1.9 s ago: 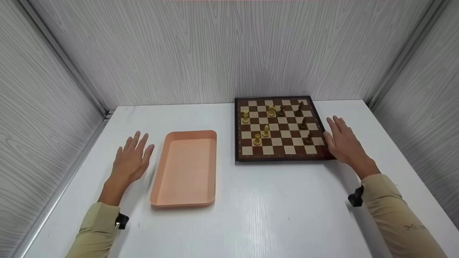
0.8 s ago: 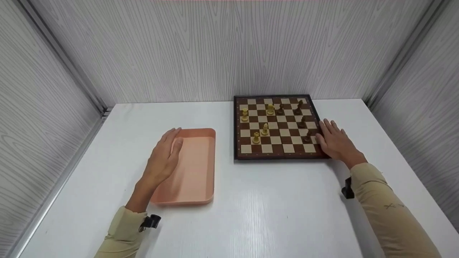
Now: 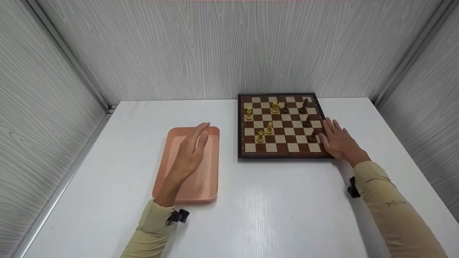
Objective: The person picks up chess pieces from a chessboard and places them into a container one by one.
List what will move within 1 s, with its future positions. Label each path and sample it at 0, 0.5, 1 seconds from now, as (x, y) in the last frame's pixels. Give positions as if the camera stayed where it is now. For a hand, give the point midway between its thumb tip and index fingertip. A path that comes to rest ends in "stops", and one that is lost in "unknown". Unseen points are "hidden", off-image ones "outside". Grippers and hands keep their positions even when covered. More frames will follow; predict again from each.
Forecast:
left hand: (206, 124) (225, 127) (236, 124)

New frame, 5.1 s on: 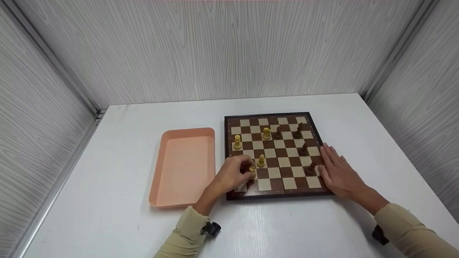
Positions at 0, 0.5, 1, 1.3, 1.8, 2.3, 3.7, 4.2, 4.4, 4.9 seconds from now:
gold chess rook: (252, 171) (251, 171) (255, 170) (255, 165) (249, 162) (233, 159) (191, 150) (210, 160) stops
left hand: (252, 168) (252, 167) (253, 167) (253, 163) (248, 155) (231, 151) (187, 142) (180, 143) (184, 144) (206, 148)

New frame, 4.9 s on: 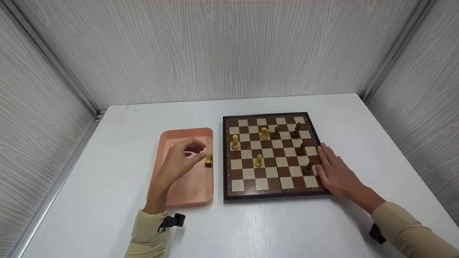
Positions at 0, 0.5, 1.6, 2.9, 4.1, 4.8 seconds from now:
gold chess bishop: (259, 161) (259, 161) (259, 161) (259, 160) (257, 154) (244, 148)
left hand: (203, 147) (222, 143) (250, 146) (258, 154) (257, 149) (243, 141)

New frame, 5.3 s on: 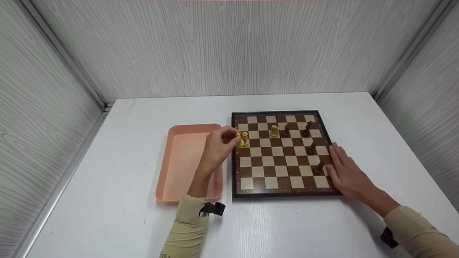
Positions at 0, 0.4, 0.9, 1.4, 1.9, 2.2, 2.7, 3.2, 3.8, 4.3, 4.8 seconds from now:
gold chess bishop: (240, 139) (224, 137) (212, 138) (205, 139) (215, 136) stops
left hand: (237, 133) (222, 130) (210, 132) (204, 133) (200, 132) (206, 132) (218, 132) (235, 131) (242, 132) stops

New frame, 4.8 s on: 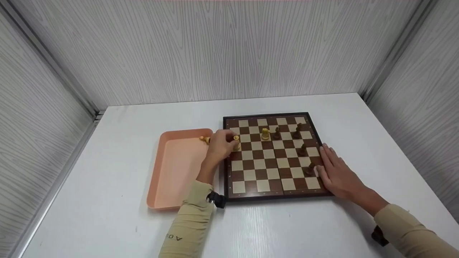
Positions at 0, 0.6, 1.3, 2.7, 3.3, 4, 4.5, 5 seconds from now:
tall gold chess queen: (237, 143) (235, 137) (226, 135) (195, 141) (191, 148) (201, 149) stops
left hand: (235, 135) (235, 130) (225, 128) (193, 134) (188, 142) (191, 137) (211, 134) (229, 134)

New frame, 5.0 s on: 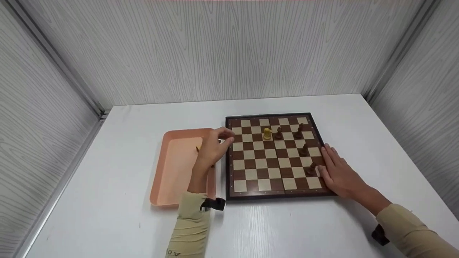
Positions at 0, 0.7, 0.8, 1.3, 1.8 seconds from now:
left hand: (231, 134) (242, 130) (242, 129) (252, 125) (259, 125)

